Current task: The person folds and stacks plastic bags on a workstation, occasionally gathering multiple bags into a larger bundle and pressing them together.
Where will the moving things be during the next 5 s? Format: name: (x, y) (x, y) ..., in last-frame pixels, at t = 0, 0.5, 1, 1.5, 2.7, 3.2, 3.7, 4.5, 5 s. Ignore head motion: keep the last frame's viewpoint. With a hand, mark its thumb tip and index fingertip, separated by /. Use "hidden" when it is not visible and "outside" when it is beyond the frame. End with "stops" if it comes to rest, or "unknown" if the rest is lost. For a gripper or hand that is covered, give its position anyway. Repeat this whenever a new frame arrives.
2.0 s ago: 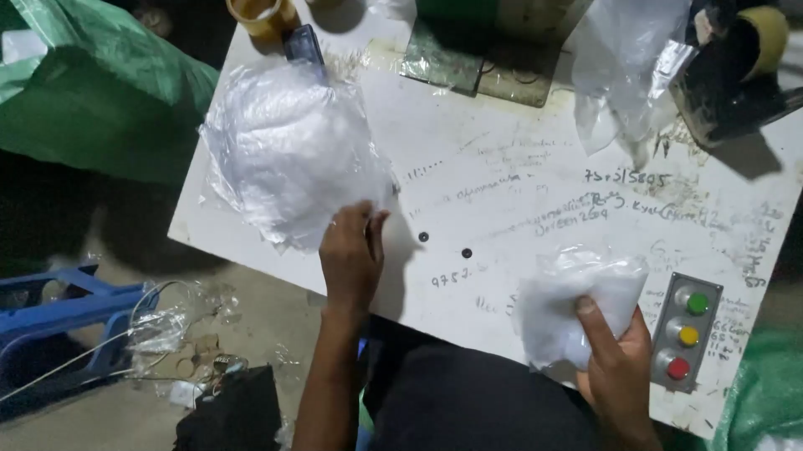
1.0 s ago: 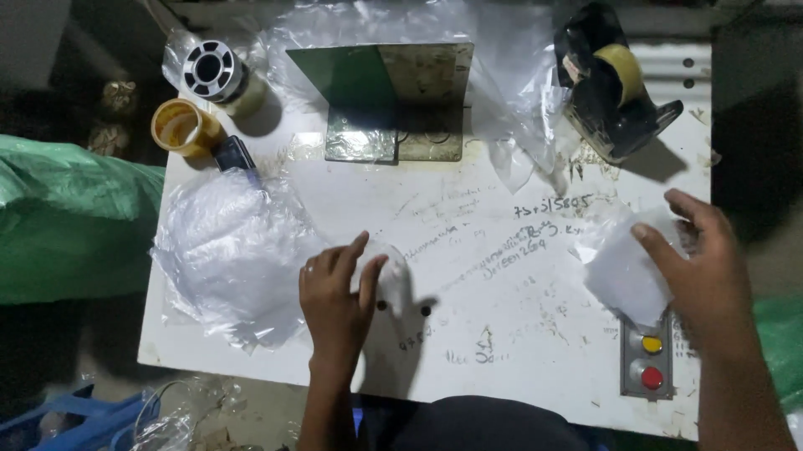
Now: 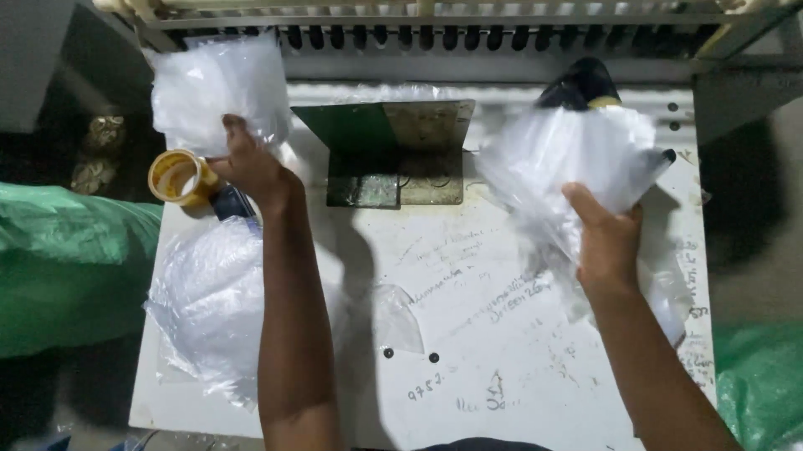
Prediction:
stack of translucent plastic bags: (221, 94) (467, 284) stops
stack of translucent plastic bags: (571, 169) (632, 248) (558, 369) outside outside (480, 408) (537, 394) (483, 405) (479, 426)
single clear plastic bag: (395, 316) (395, 316) (395, 316) (395, 316) (395, 316) (395, 316) (378, 330) (385, 377) (450, 378)
left hand: (226, 104)/(224, 131) (464, 264)/(404, 222) (543, 365)/(540, 339) outside outside (473, 419)/(475, 404) (418, 340)/(383, 340) (450, 406)/(446, 407) (465, 400)/(462, 405)
right hand: (558, 181)/(608, 180) (641, 273)/(639, 234) (619, 391)/(585, 267) (706, 339)/(716, 322) outside (494, 436)/(491, 391) (523, 409)/(525, 368) (484, 429)/(479, 399) (498, 442)/(468, 413)

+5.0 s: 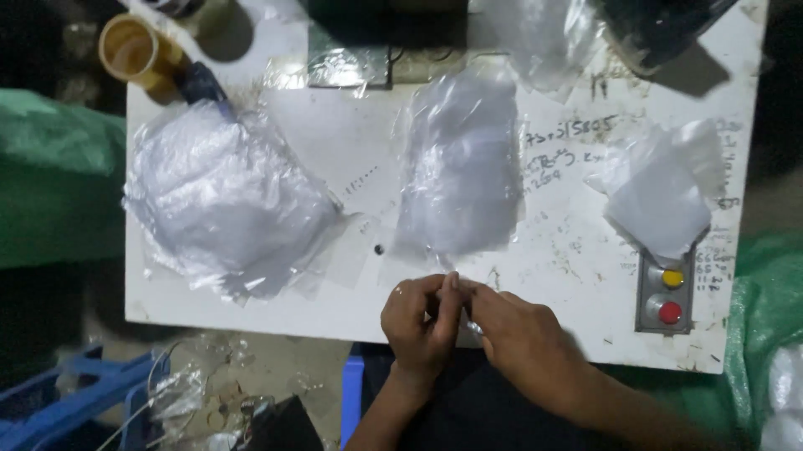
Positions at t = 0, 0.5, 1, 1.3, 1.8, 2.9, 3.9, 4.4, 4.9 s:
stack of translucent plastic bags: (462, 165) (462, 165) (462, 165) (462, 165) (462, 165) (462, 165) (462, 165) (465, 157) (528, 270)
stack of translucent plastic bags: (467, 313) (474, 283) (565, 267) (553, 271) (549, 317) (570, 255) (588, 296) hidden hidden
single clear plastic bag: (439, 269) (449, 275) (558, 265) (552, 266) (547, 318) (566, 257) (585, 297) hidden hidden
left hand: (450, 279)/(447, 286) (524, 319)/(517, 303) (553, 290)/(563, 266) (545, 273)/(548, 253) (539, 289)/(545, 263) (585, 280)/(576, 288) (583, 283)/(573, 276) (459, 154)/(399, 123) (466, 258)/(455, 256)
right hand: (487, 329)/(456, 301) (517, 342)/(506, 351) (583, 274)/(588, 273) (558, 279)/(563, 271) (558, 312)/(571, 265) outside (589, 295)/(591, 271) unknown

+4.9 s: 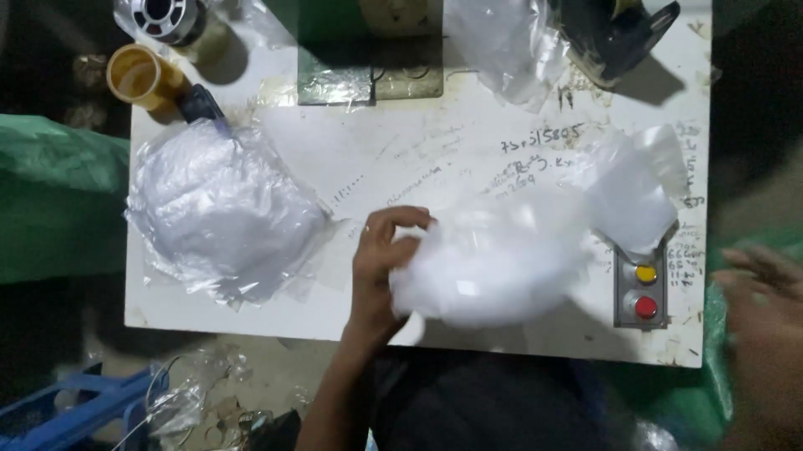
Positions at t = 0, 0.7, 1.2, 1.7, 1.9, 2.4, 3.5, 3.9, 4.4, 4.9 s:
stack of translucent plastic bags: (489, 263) (464, 325) (487, 296) (491, 303) (491, 299) (460, 294) (452, 302) (468, 290) (466, 246) (456, 257)
single clear plastic bag: hidden (325, 265) (325, 265) (321, 269) (330, 262) (423, 290) (421, 298) (456, 285) (458, 243) (456, 257)
left hand: (433, 254)/(423, 253) (437, 318)/(416, 317) (388, 283)/(387, 285) (348, 270)/(340, 276) (333, 276)/(340, 277) (396, 267)/(406, 282) (483, 306)/(474, 309) (524, 320)/(509, 313) (477, 279)/(464, 235) (447, 244)/(449, 236)
right hand: (661, 298)/(703, 247) (487, 346)/(479, 324) (481, 299)/(479, 267) (488, 296)/(493, 263) (487, 298)/(494, 270) (465, 297)/(467, 274) (491, 343)/(476, 341) (489, 322)/(477, 314) (476, 261)/(488, 239) (470, 318)/(464, 279)

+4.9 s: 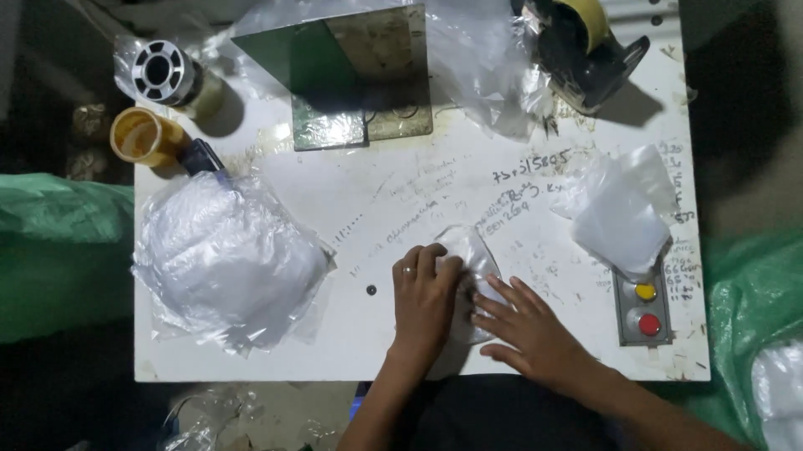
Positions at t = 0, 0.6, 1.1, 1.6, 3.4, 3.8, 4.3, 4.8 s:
stack of translucent plastic bags: (620, 219) (620, 219) (620, 219) (620, 219) (632, 219) (627, 220) (581, 230) (503, 308)
stack of translucent plastic bags: (464, 286) (483, 340) (465, 321) (458, 300) hidden hidden hidden hidden
single clear plastic bag: (464, 286) (483, 338) (469, 321) (462, 301) hidden hidden hidden hidden
left hand: (454, 275)/(456, 266) (468, 309)/(454, 305) (444, 316)/(435, 325) (468, 320)/(464, 329) (616, 214)/(624, 194) (589, 249)/(586, 241) (544, 287)/(520, 248) (413, 306)/(419, 288)
right hand: (483, 346)/(473, 307) (487, 316)/(488, 306) (582, 148)/(589, 133) (636, 77)/(655, 100) outside (697, 213)/(706, 198) (558, 252)/(587, 240) (487, 316)/(488, 302)

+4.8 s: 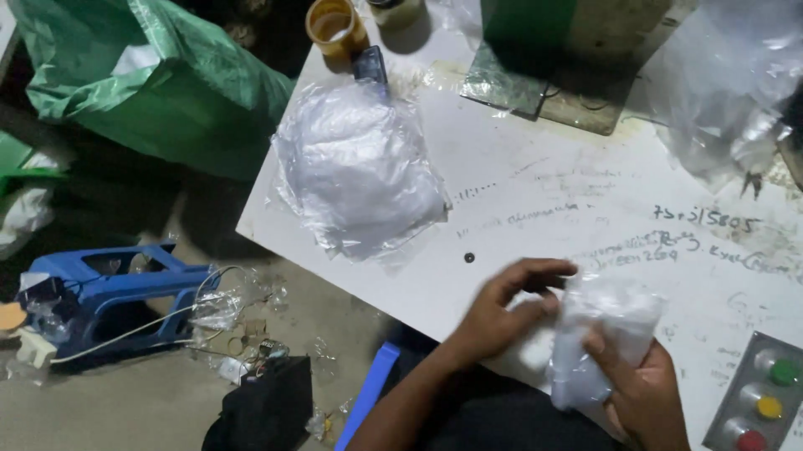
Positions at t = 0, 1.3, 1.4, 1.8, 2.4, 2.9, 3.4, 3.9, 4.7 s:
stack of translucent plastic bags: (602, 336) (592, 322) (555, 307) (594, 298) (617, 322) (646, 299) (769, 298) (789, 302) (789, 302)
stack of translucent plastic bags: hidden hidden hidden hidden hidden hidden outside outside (597, 223)
stack of translucent plastic bags: hidden hidden hidden hidden hidden hidden outside (758, 13) (802, 245)
single clear plastic bag: (533, 338) (571, 289) (544, 293) (585, 266) (602, 290) (640, 288) (757, 294) (789, 302) (789, 302)
left hand: (545, 287)/(556, 274) (560, 269)/(558, 276) (572, 274)/(563, 290) (606, 330)/(605, 317) (658, 323)/(647, 313) (722, 368)/(721, 352) (658, 254)/(656, 257) outside/(453, 2) (554, 178)/(554, 157)
right hand: (592, 335)/(593, 322) (585, 323)/(597, 305) (575, 331)/(572, 298) (600, 350)/(595, 321) (654, 323)/(666, 310) (642, 363)/(619, 344) outside outside/(757, 38) (802, 271)/outside

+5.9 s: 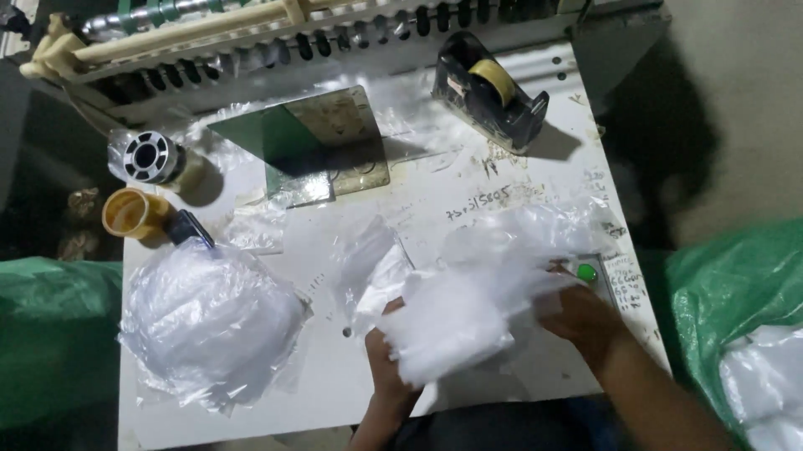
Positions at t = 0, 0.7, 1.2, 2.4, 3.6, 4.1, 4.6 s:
stack of translucent plastic bags: (464, 319) (490, 296) (497, 415) (471, 377) (415, 354) (455, 325) (454, 325)
single clear plastic bag: hidden hidden hidden hidden hidden (215, 335) (227, 315)
left hand: (436, 324)/(415, 343) (462, 316)/(455, 309) (460, 428)/(470, 416) (460, 370)/(419, 365) (427, 358)/(410, 303) (247, 344)/(237, 353) (271, 339)/(270, 353)
right hand: (522, 294)/(524, 297) (506, 323)/(543, 320) (547, 417)/(507, 384) (495, 384)/(496, 366) (464, 359)/(463, 325) (480, 324)/(482, 298) (471, 325)/(485, 298)

